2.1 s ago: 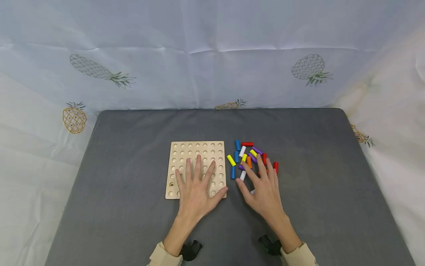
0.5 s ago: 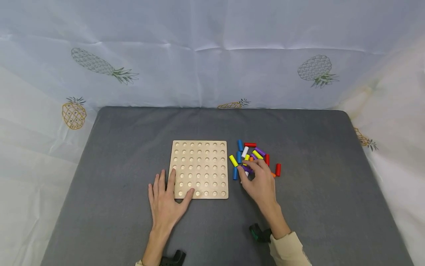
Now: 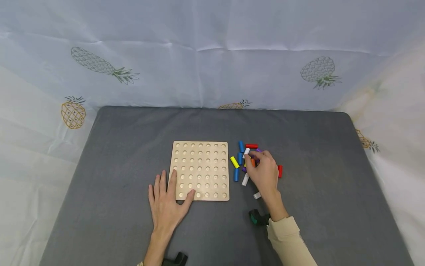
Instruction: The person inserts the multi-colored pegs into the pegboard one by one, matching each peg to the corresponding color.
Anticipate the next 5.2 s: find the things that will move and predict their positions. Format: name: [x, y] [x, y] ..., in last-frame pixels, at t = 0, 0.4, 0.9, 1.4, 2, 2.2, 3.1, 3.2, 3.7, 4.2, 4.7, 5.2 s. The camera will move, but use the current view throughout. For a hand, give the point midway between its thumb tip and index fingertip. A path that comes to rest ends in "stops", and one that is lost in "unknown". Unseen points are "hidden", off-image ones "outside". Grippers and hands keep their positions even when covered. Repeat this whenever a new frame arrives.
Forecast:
white peg: [246, 152] [246, 152] [246, 152] [248, 153] [248, 151] [244, 149] [227, 147] [223, 146] [216, 144] [209, 143] stops
right hand: [248, 156] [249, 152] [249, 153] [248, 153] [247, 151] [244, 149] [226, 148] [222, 148] [213, 145] [206, 144] stops

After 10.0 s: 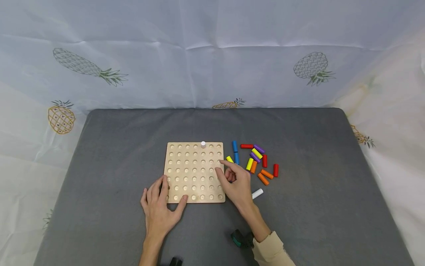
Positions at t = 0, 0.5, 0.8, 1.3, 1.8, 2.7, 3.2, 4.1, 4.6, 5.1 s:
white peg: [241, 180] [241, 180] [241, 180] [241, 181] [241, 182] [239, 180] [238, 176] [228, 169] [221, 162] [217, 153]
right hand: [217, 167] [229, 183] [237, 189] [241, 190] [239, 191] [236, 187] [235, 182] [226, 173] [220, 165] [215, 155]

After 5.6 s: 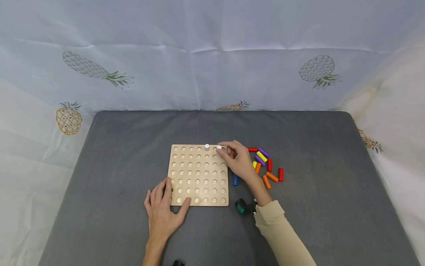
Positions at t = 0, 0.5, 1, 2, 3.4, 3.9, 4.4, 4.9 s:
right hand: [217, 150] [213, 147] [213, 148] [213, 147] [221, 168] [230, 182] [241, 190] [248, 198]

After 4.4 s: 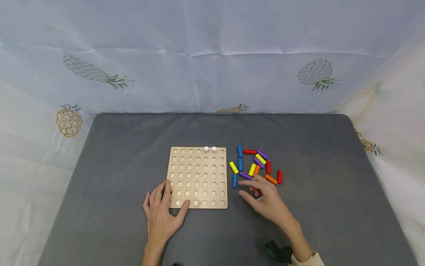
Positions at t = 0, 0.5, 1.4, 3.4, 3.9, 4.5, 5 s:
white peg: hidden [260, 200] [258, 202] [251, 189] [247, 181] [240, 169] [235, 161]
right hand: [240, 193] [247, 200] [256, 209] [251, 194] [246, 185] [239, 173] [234, 164]

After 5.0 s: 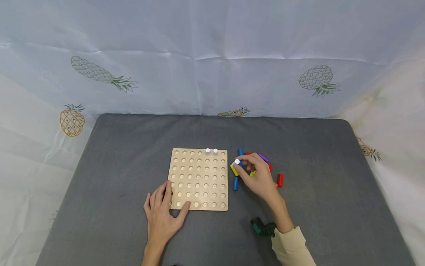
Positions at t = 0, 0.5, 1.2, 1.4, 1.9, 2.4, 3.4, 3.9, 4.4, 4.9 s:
white peg: [236, 163] [232, 156] [228, 151] [227, 151] stops
right hand: [235, 166] [231, 159] [227, 153] [225, 153] [224, 152] [222, 153] [222, 153] [226, 160] [228, 173] [232, 180]

